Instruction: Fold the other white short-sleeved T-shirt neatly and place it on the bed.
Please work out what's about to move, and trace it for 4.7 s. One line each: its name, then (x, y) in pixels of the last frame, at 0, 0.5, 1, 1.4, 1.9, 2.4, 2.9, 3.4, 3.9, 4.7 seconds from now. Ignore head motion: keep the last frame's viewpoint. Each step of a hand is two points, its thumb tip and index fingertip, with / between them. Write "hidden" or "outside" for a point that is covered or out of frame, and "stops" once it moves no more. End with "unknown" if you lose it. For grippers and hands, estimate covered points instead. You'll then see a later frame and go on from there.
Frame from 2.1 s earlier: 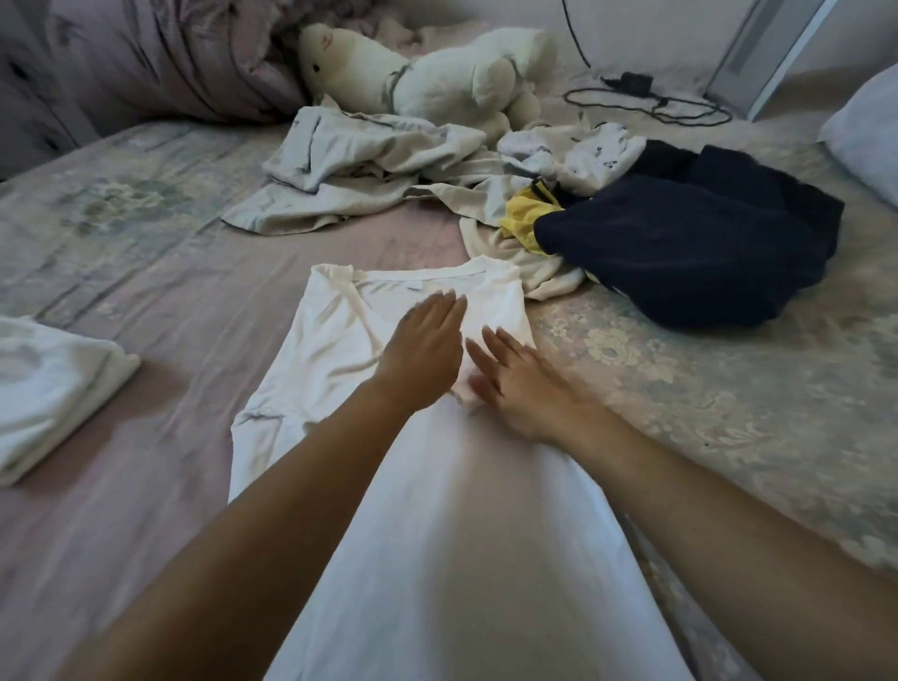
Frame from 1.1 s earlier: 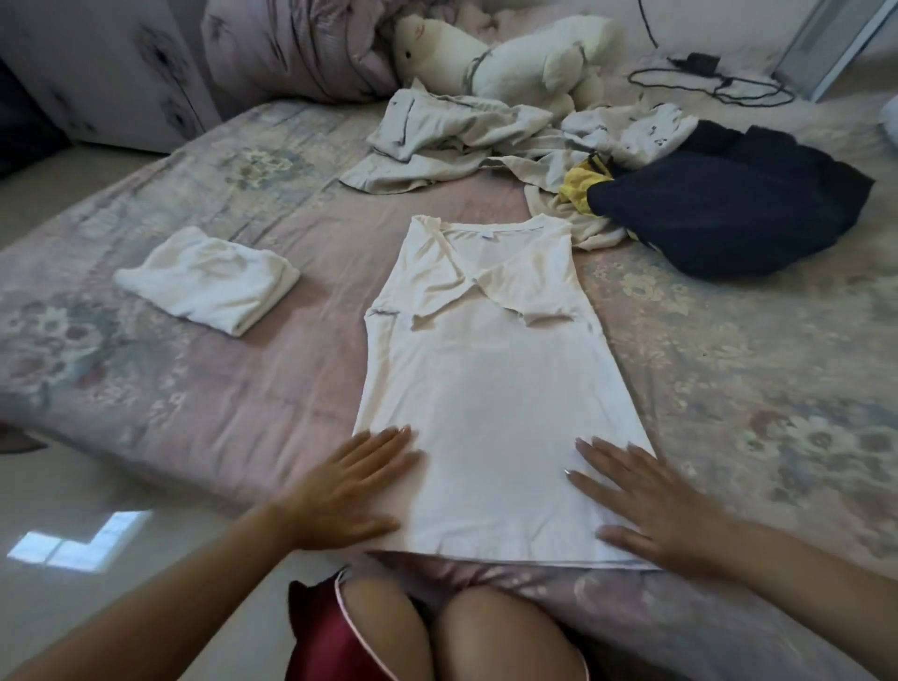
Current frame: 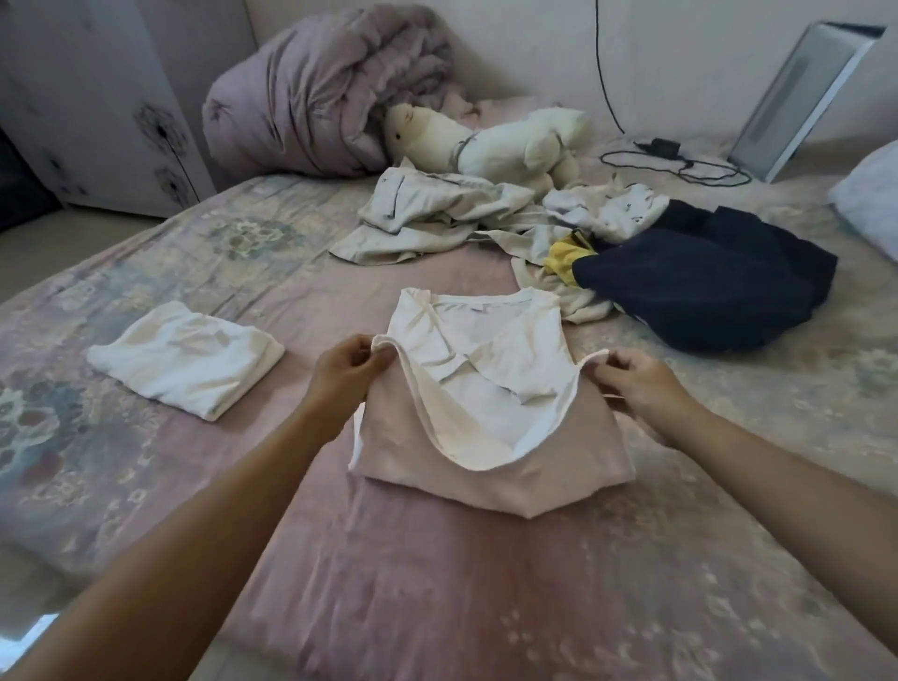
white short-sleeved T-shirt: (488, 414) (491, 384) (491, 384) (489, 365) (485, 331) (491, 299) (477, 444) (477, 444) (480, 444) (567, 440)
left hand: (392, 340)/(396, 345) (386, 282)/(389, 296) (425, 293)/(403, 302) (401, 296)/(401, 287) (395, 241)/(396, 236) (352, 341)/(366, 327) (398, 436)/(398, 412) (448, 419)/(438, 383) (368, 375)/(336, 381) (568, 342)/(534, 316)
right hand: (582, 361)/(576, 364) (560, 282)/(566, 289) (526, 298)/(548, 300) (560, 295)/(559, 286) (577, 241)/(580, 235) (643, 333)/(637, 312) (588, 448)/(563, 422) (499, 428)/(503, 390) (333, 522)/(389, 472) (624, 463)/(618, 468)

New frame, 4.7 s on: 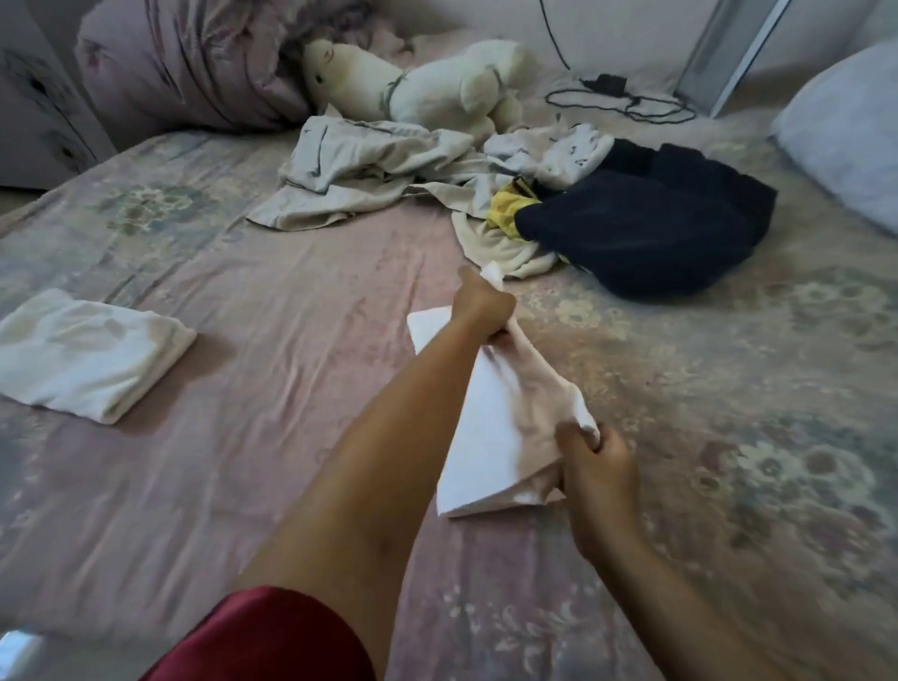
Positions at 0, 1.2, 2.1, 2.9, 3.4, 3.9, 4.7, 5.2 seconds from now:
white short-sleeved T-shirt: (505, 407) (493, 411) (501, 474) (485, 395) (483, 397) (483, 397) (483, 397) (411, 344)
left hand: (505, 301)/(470, 276) (495, 360)/(489, 343) (456, 581)/(482, 527) (407, 378)/(417, 404) (415, 390)/(409, 390) (488, 375)/(479, 344) (486, 467)/(466, 395) (365, 374)/(384, 342)
right hand: (564, 426)/(557, 432) (494, 421)/(500, 366) (586, 560)/(551, 506) (559, 378)/(556, 405) (459, 383)/(460, 348) (496, 368)/(498, 333) (482, 470)/(494, 382) (427, 381)/(412, 331)

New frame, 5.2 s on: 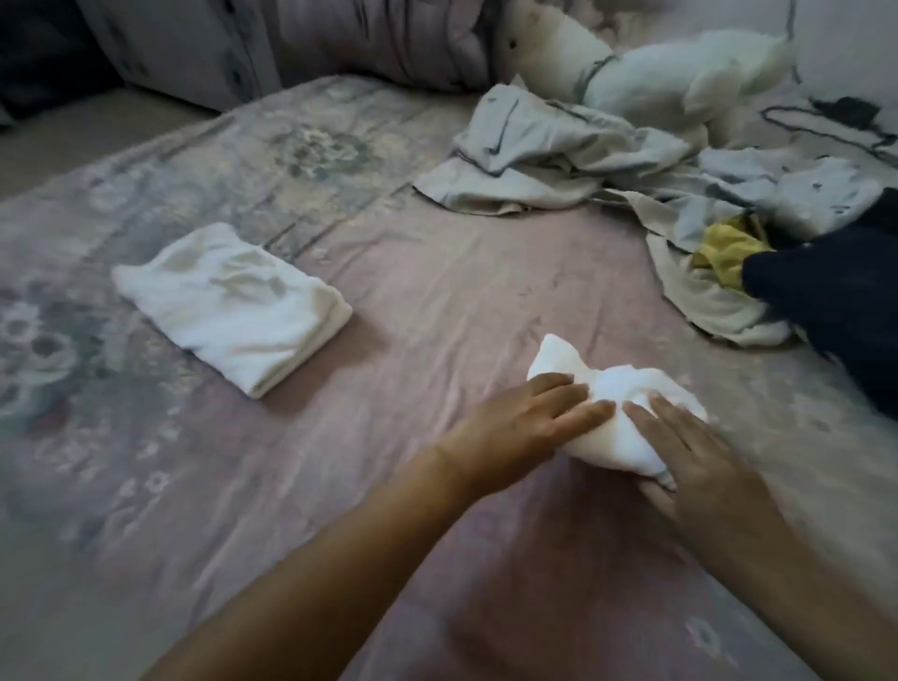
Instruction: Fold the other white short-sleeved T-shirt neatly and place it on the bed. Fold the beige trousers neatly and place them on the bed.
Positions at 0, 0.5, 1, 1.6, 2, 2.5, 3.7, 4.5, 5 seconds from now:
white short-sleeved T-shirt: (617, 410) (225, 235) (259, 316) stops
beige trousers: (554, 154) (554, 154) (554, 154) (554, 154) (554, 154) (539, 157) (599, 253) outside hidden
left hand: (551, 433)/(587, 401) (132, 241)/(153, 195) (218, 263)/(240, 243) (339, 263)/(340, 256) (527, 249)/(519, 242) (523, 258)/(522, 233) (517, 304)/(486, 290) unknown
right hand: (631, 468)/(631, 398) (247, 229)/(207, 211) (238, 335)/(273, 296) (404, 306)/(415, 289) (603, 271)/(597, 246) (560, 151)/(555, 136) (629, 383)/(593, 355) unknown

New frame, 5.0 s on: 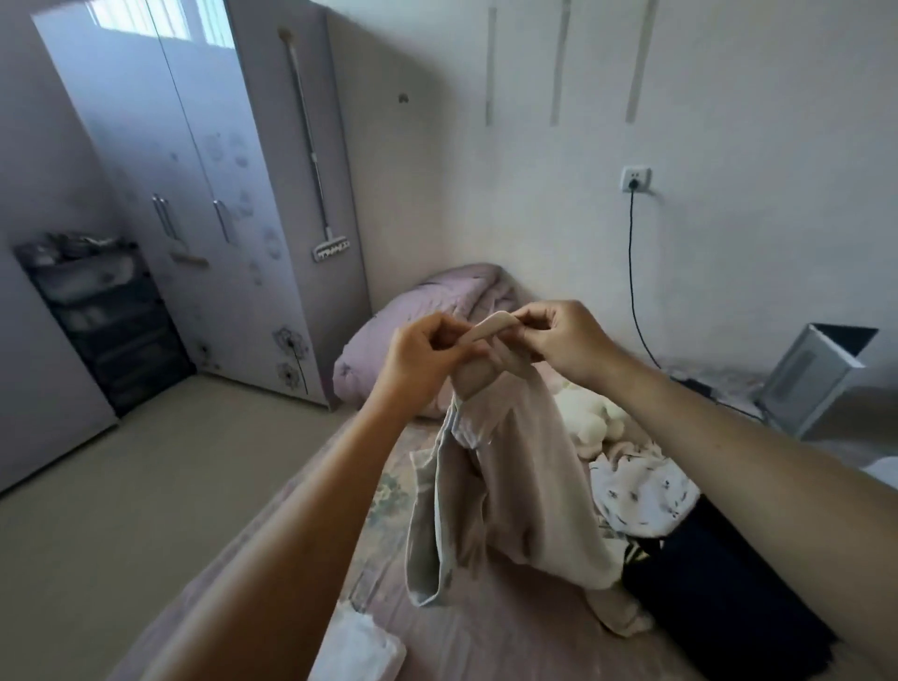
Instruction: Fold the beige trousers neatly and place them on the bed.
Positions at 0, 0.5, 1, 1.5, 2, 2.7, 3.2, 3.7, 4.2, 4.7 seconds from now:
beige trousers: (512, 470) (545, 418) (567, 409) (576, 437) (575, 417) (662, 360) (645, 296) (607, 305) (573, 370) (534, 341)
left hand: (484, 349)/(475, 341) (465, 299)/(454, 311) (534, 455)/(517, 414) (449, 248)/(446, 248) (480, 160)/(472, 154) (456, 159)/(450, 136) outside outside (428, 148)/(431, 152) (449, 169)/(456, 170)
right hand: (502, 333)/(494, 332) (593, 139)/(582, 145) (652, 92)/(647, 104) (777, 166)/(760, 161) (856, 117)/(854, 171) outside outside outside (789, 81)/(795, 84) (654, 167)/(654, 164)

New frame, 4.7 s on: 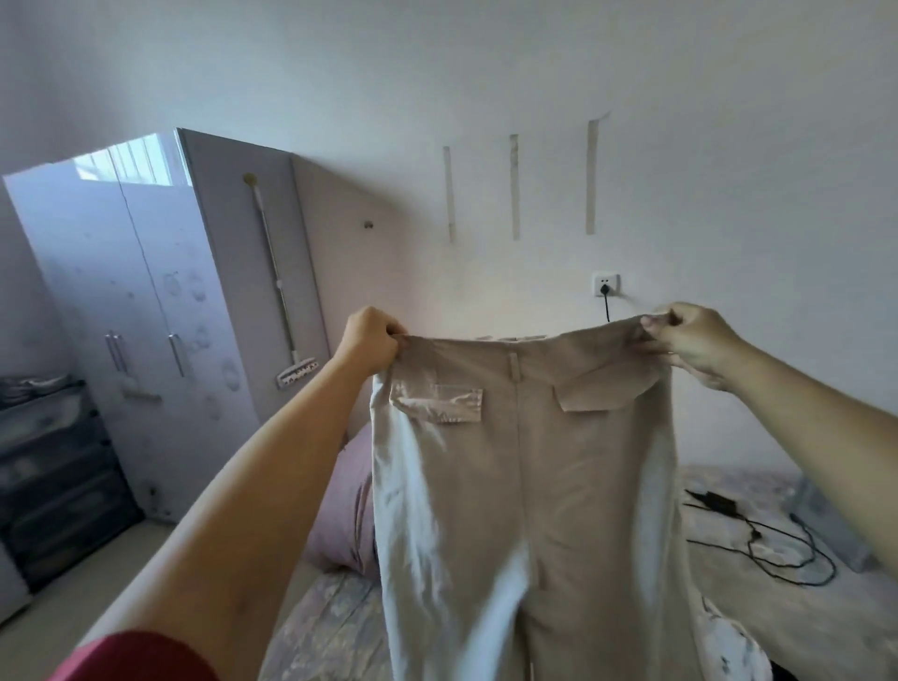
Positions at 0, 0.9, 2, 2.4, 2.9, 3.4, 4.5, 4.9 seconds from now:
beige trousers: (526, 527) (491, 462) outside outside outside outside outside outside
left hand: (392, 330)/(402, 329) (349, 343)/(354, 335) outside outside outside outside outside outside
right hand: (642, 314)/(642, 313) (629, 320)/(627, 318) outside outside outside outside outside outside

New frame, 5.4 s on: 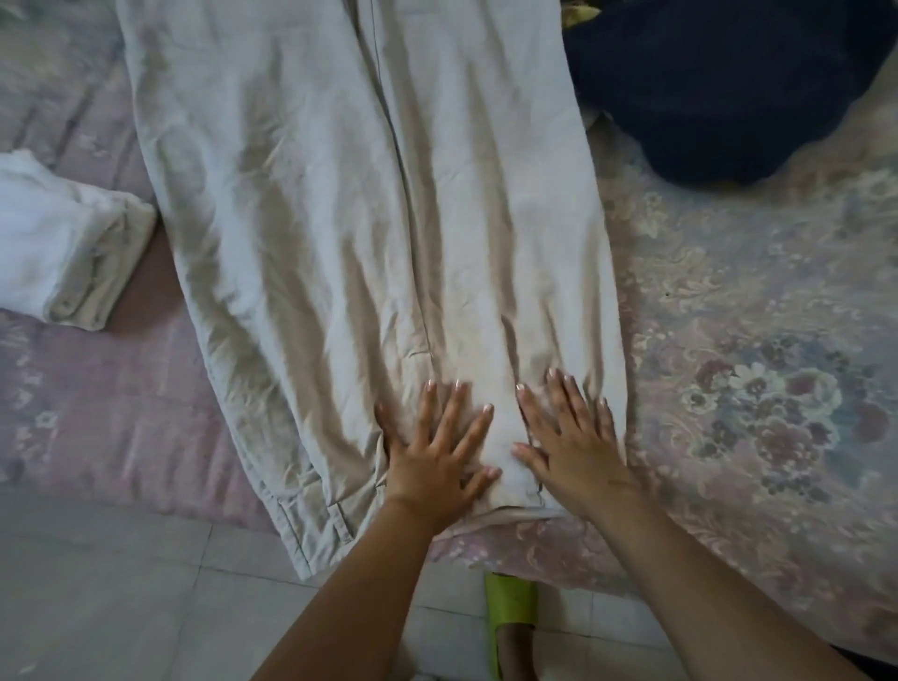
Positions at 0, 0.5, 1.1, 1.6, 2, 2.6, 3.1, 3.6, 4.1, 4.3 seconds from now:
beige trousers: (400, 225) (400, 225) (400, 225) (400, 225) (400, 225) (396, 143) (379, 96) (440, 223) (429, 239) (433, 233)
left hand: (492, 463)/(478, 405) (435, 424)/(411, 372) (406, 420)/(392, 370) (264, 101)/(252, 103) (240, 9)/outside (242, 18)/outside outside (103, 21)/(182, 96) (165, 56)/(209, 106) (158, 84)/(212, 128)
right hand: (515, 439)/(526, 377) (459, 438)/(458, 387) (456, 422)/(446, 371) (324, 106)/(324, 61) (300, 19)/outside outside outside (374, 143)/(351, 139) (278, 91)/(320, 58) (271, 57)/(273, 32)

